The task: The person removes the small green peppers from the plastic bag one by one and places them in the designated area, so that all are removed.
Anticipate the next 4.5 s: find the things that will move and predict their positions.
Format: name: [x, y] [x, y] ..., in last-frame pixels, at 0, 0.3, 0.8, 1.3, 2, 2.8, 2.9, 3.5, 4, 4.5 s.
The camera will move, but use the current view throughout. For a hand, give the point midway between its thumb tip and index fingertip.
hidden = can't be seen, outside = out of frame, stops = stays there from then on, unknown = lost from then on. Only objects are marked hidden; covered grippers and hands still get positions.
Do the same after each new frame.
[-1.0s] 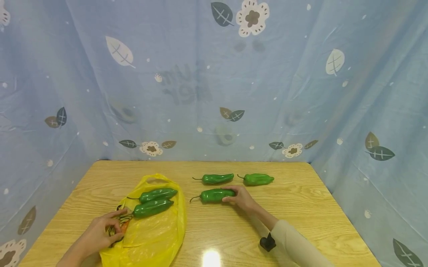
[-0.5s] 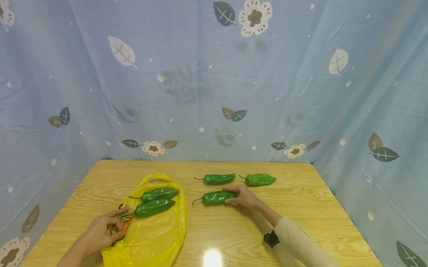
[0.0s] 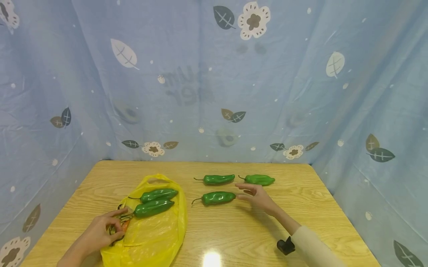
green pepper: [153, 208] [153, 208] [153, 208] [153, 208] [153, 208] [151, 207] [151, 208] [154, 207] [157, 211] [160, 242]
right hand: [239, 191] [256, 196] [261, 215] [244, 231] [193, 212] [157, 207] [157, 207] [155, 207] [162, 211] [166, 239]

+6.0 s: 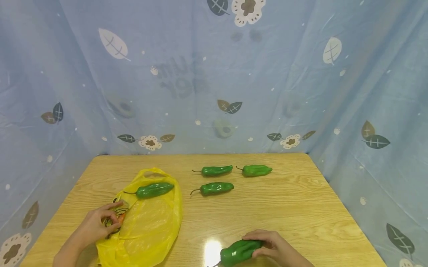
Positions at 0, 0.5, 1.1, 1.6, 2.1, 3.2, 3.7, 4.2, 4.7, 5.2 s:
green pepper: [242, 251] [266, 246] [267, 225] [268, 202] [267, 193] [261, 182] stops
right hand: [250, 246] [273, 243] [275, 224] [276, 202] [274, 193] [268, 182] [267, 181] [272, 177] [293, 182] [293, 192]

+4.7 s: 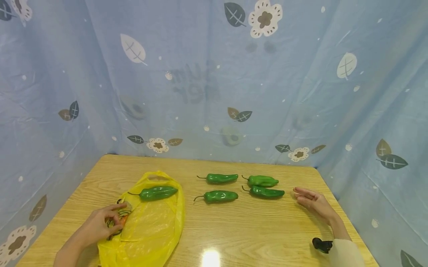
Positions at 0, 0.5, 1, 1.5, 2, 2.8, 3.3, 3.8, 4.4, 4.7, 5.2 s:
right hand: [300, 195] [299, 206] [281, 212] [248, 219] [213, 218] [173, 209] [167, 190] [163, 189] [161, 197] [160, 197] [167, 198]

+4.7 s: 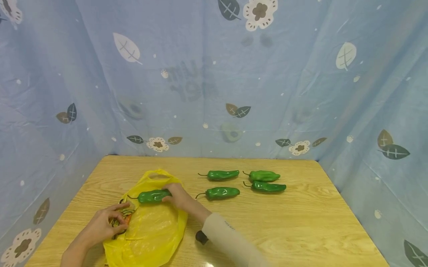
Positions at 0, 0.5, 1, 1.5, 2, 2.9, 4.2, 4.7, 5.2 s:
green pepper: [156, 197] [161, 198] [177, 212] [191, 231] [209, 244] [229, 245] [230, 220] [229, 213] [227, 214]
right hand: [161, 196] [168, 197] [184, 211] [199, 229] [217, 242] [238, 244] [236, 219] [235, 212] [233, 213]

